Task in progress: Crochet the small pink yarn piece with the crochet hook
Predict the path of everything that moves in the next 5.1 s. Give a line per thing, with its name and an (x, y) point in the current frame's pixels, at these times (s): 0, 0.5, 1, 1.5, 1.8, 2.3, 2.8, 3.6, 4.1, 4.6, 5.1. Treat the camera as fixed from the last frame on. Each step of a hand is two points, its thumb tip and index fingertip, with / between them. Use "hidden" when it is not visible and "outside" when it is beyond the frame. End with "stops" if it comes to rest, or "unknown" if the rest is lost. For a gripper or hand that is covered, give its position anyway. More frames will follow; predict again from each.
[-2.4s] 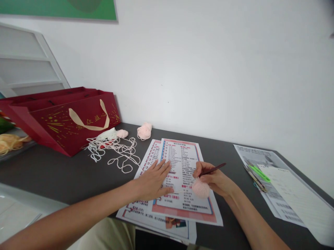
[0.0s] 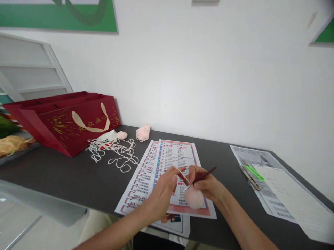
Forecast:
dark red crochet hook: (202, 176) (206, 169) (208, 169) (212, 172) (214, 179) (208, 187) (197, 195) (188, 194) (208, 174) (206, 167) (190, 195)
small pink crochet piece: (194, 197) (188, 177) (186, 173) (180, 167) (178, 166) (177, 166) (177, 167) (176, 171) (175, 164) (176, 166) (176, 172)
left hand: (177, 177)/(186, 173) (190, 172)/(186, 154) (190, 168)/(189, 155) (182, 164)/(182, 150) (181, 164)/(182, 151) (180, 163)/(181, 152) (179, 162)/(179, 152) (183, 165)/(180, 153) (178, 162)/(177, 150) (180, 165)/(182, 159) (182, 168)/(178, 151)
right hand: (195, 187)/(193, 181) (191, 171)/(193, 167) (191, 166)/(192, 165) (191, 166)/(194, 170) (191, 168)/(194, 174) (188, 171)/(190, 176) (185, 176)/(182, 178) (182, 174)/(178, 176) (188, 165)/(189, 172) (189, 164)/(193, 169) (182, 175)/(180, 180)

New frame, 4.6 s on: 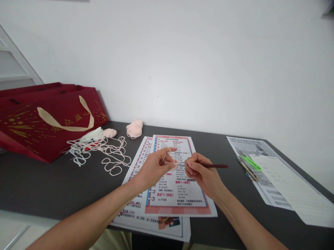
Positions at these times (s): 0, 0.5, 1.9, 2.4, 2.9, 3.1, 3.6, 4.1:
dark red crochet hook: (207, 165) (190, 199) (210, 170) (211, 171) (212, 169) (213, 175) (195, 201) (191, 198)
small pink crochet piece: (173, 166) (173, 172) (168, 177) (167, 180) (171, 170) (171, 170) (172, 167) (172, 175)
left hand: (177, 164)/(179, 157) (180, 168)/(175, 147) (172, 173)/(179, 155) (171, 176)/(181, 161) (176, 167)/(176, 147) (175, 167)/(176, 147) (176, 163)/(174, 148) (180, 173)/(179, 155)
right hand: (187, 164)/(192, 169) (180, 177)/(178, 183) (189, 170)/(190, 170) (190, 174)/(193, 174) (189, 165)/(192, 170) (187, 168)/(191, 174) (181, 179)/(177, 183) (179, 179)/(173, 180)

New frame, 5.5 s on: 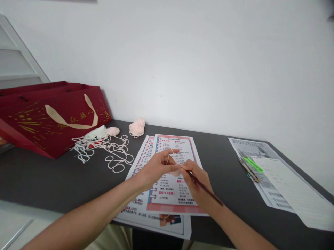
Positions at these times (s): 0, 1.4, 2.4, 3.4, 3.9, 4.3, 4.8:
dark red crochet hook: (201, 185) (214, 175) (211, 170) (188, 202) (204, 184) (209, 171) (187, 201)
small pink crochet piece: (175, 172) (169, 177) (173, 169) (174, 173) (173, 164) (173, 165) (174, 173)
left hand: (182, 167)/(181, 151) (173, 172)/(182, 162) (178, 168)/(179, 160) (182, 169)/(182, 158) (177, 162)/(174, 163) (177, 164)/(176, 164) (182, 169)/(183, 157)
right hand: (182, 170)/(182, 175) (190, 173)/(191, 174) (188, 165)/(193, 171) (180, 177)/(175, 178) (184, 169)/(185, 173) (187, 165)/(191, 171) (180, 176)/(177, 181)

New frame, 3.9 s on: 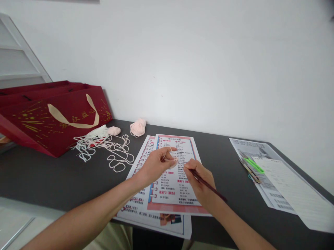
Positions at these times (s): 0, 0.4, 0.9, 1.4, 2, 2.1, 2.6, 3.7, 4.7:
dark red crochet hook: (205, 183) (210, 171) (187, 201) (212, 171) (214, 173) (216, 175) (208, 165) (201, 197) (209, 173)
small pink crochet piece: (173, 164) (173, 165) (174, 173) (173, 170) (171, 177) (170, 177) (174, 173) (174, 166) (172, 163)
left hand: (177, 162)/(175, 163) (178, 164)/(176, 164) (182, 169)/(184, 157) (177, 167)/(182, 157) (174, 172)/(184, 163) (174, 173)/(183, 163) (179, 172)/(184, 163) (179, 163)/(176, 166) (179, 160)/(177, 157)
right hand: (185, 169)/(185, 173) (188, 164)/(192, 171) (181, 176)/(177, 181) (190, 165)/(191, 167) (191, 172)/(192, 172) (191, 173)/(193, 174) (190, 164)/(194, 169) (184, 177)/(183, 182) (188, 164)/(189, 171)

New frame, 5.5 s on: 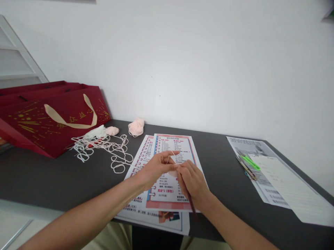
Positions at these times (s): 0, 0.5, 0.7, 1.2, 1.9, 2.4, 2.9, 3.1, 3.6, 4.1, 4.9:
dark red crochet hook: (187, 190) (209, 170) (211, 169) (212, 168) (210, 169) (207, 185) (191, 195) (187, 197) (203, 183) (204, 165) (209, 168)
small pink crochet piece: (173, 172) (170, 169) (170, 172) (168, 176) (173, 168) (173, 165) (173, 172) (173, 171) (171, 163) (173, 167) (170, 169)
left hand: (180, 167)/(181, 153) (174, 165)/(179, 155) (173, 168)/(180, 158) (173, 171)/(181, 164) (179, 166)/(179, 162) (177, 162)/(173, 165) (180, 169)/(182, 158) (180, 166)/(181, 156) (175, 161)/(172, 163) (179, 165)/(179, 159) (174, 165)/(179, 158)
right hand: (179, 172)/(177, 177) (187, 164)/(188, 166) (188, 166)/(189, 166) (191, 170)/(194, 170) (188, 163)/(190, 167) (185, 170)/(185, 175) (179, 177)/(175, 180) (180, 175)/(175, 176) (183, 167)/(184, 173) (186, 162)/(189, 168) (188, 164)/(189, 165)

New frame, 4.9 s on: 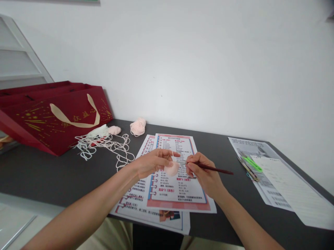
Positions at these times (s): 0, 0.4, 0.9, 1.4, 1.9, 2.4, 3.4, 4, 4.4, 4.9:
dark red crochet hook: (210, 168) (212, 170) (211, 166) (212, 169) (209, 162) (210, 164) (211, 167) (202, 196) (193, 191) (201, 185)
left hand: (175, 165)/(180, 157) (173, 167)/(181, 160) (174, 170)/(182, 164) (179, 164)/(175, 166) (178, 167)/(184, 155) (174, 167)/(184, 157) (180, 166)/(178, 165) (179, 162)/(176, 165) (181, 167)/(181, 158) (181, 162)/(180, 152)
right hand: (189, 164)/(190, 165) (190, 169)/(191, 168) (193, 166)/(196, 168) (190, 163)/(193, 168) (193, 160)/(196, 163) (194, 163)/(196, 163) (190, 162)/(194, 168) (184, 175)/(183, 179) (182, 177)/(177, 179) (183, 169)/(181, 171)

